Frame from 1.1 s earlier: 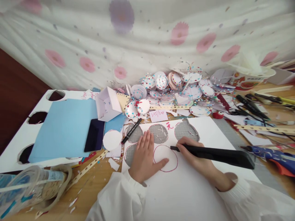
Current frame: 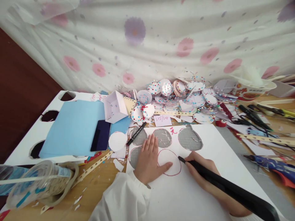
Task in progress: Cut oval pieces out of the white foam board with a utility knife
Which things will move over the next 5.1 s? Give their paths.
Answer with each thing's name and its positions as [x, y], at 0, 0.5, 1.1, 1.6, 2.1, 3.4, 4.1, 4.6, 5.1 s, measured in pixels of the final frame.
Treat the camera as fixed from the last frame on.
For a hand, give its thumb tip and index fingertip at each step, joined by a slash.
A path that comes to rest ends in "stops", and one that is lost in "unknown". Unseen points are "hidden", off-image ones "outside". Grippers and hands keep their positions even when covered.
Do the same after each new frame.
black utility knife: [219, 182] [217, 186] [213, 190] [203, 196] [241, 158] [210, 156] [206, 155] [201, 146] [209, 140]
right hand: [188, 162]/[188, 165] [192, 166]/[187, 165] [190, 171]/[188, 169] [188, 178]/[189, 177] [210, 150]/[205, 149] [181, 162]/[192, 166] [200, 146]/[198, 156] [193, 136]/[205, 146] [214, 133]/[219, 139]

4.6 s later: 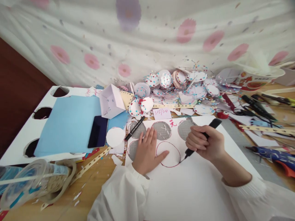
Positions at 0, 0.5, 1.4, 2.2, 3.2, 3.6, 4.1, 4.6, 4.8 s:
black utility knife: [202, 139] [210, 133] [213, 132] [208, 127] [205, 128] [198, 144] [208, 166] [208, 175] [206, 175]
left hand: [169, 151]/[157, 130] [176, 160]/[168, 138] [177, 135]/[168, 144] [190, 160]/[171, 138] [180, 173]/[156, 138] [174, 171]/[158, 134] unknown
right hand: [194, 129]/[206, 140] [217, 125]/[221, 131] [223, 122]/[221, 129] [217, 116]/[211, 119] [202, 123]/[201, 126] [189, 143]/[178, 138] [184, 163]/[174, 160] [181, 168]/[173, 168] [181, 169]/[172, 167]

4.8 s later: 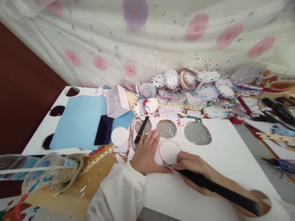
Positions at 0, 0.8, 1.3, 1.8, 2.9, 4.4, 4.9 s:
black utility knife: [210, 185] [213, 184] [216, 171] [223, 163] [223, 142] [227, 140] [224, 140]
black marker pen: [142, 130] [142, 130] [142, 130] [142, 130] [139, 128] [149, 125] [149, 125]
left hand: [174, 176]/[161, 135] [174, 176]/[162, 134] [174, 174]/[161, 135] [174, 175]/[161, 135] [138, 134]/[138, 132] [168, 153]/[157, 150] [169, 147]/[155, 146]
right hand: [182, 175]/[173, 172] [188, 177]/[177, 173] [193, 172]/[183, 171] [201, 167]/[194, 159] [200, 139]/[199, 136] [206, 136]/[204, 134] [205, 136]/[203, 134]

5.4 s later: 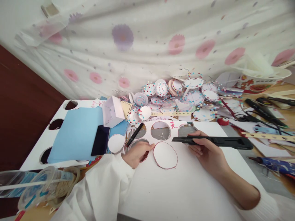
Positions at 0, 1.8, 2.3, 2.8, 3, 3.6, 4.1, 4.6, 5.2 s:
black utility knife: [212, 142] [213, 142] [209, 142] [207, 143] [200, 142] [199, 141] [201, 142] stops
left hand: [162, 144]/[151, 150] [158, 140]/[148, 147] [157, 156]/[153, 151] [153, 158]/[153, 154] [155, 162]/[154, 153] [166, 169]/[170, 155] [164, 166]/[172, 157] [168, 169]/[168, 152] [167, 162]/[172, 152]
right hand: [194, 139]/[192, 137] [194, 138]/[193, 137] [192, 139]/[190, 138] [188, 139]/[189, 138] [186, 138]/[190, 142] [185, 138]/[191, 144] [187, 139]/[190, 142] [188, 137]/[192, 143] [189, 137]/[193, 143]

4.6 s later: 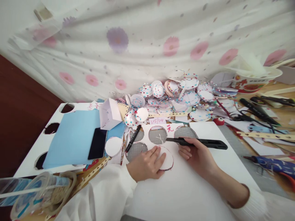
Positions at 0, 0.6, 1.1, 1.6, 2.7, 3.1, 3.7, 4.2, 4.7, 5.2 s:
black utility knife: [197, 142] [197, 142] [198, 142] [210, 166] [205, 171] [211, 167] [208, 162] [205, 159] [204, 156] [200, 153]
left hand: [165, 171]/[165, 154] [164, 164]/[169, 153] [159, 159]/[165, 150] [159, 161]/[163, 152] [158, 160]/[164, 151] [158, 161]/[164, 150] [162, 165]/[165, 154] [156, 155]/[162, 145] [164, 170]/[163, 149] [170, 188]/[164, 158]
right hand: [183, 138]/[188, 144] [185, 139]/[189, 144] [185, 138]/[186, 142] [183, 156]/[180, 153] [180, 160]/[176, 160] [183, 156]/[179, 155] [183, 152]/[180, 149] [182, 149]/[178, 147] [181, 147]/[180, 146] [179, 146]/[177, 144]

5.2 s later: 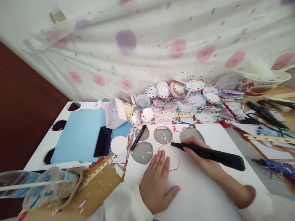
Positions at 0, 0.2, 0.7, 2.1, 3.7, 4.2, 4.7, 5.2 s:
black utility knife: [207, 153] [209, 148] [208, 148] [175, 173] [207, 146] [198, 152] [192, 164] [190, 177]
red-outlined white foam oval: [168, 158] [168, 158] [167, 159] [165, 157] [145, 144] [145, 145] [143, 143] [142, 142]
left hand: [176, 187]/[169, 157] [164, 180]/[160, 158] [159, 174]/[155, 162] [133, 168]/[137, 186] [148, 145]/[146, 140] [146, 144]/[143, 139] [137, 138]/[139, 135] [135, 137]/[138, 134]
right hand: [185, 146]/[183, 144] [187, 142]/[185, 141] [187, 141]/[185, 140] [164, 164]/[161, 158] [191, 134]/[185, 132] [182, 142]/[175, 137] [169, 154]/[171, 148] [170, 161]/[173, 166]

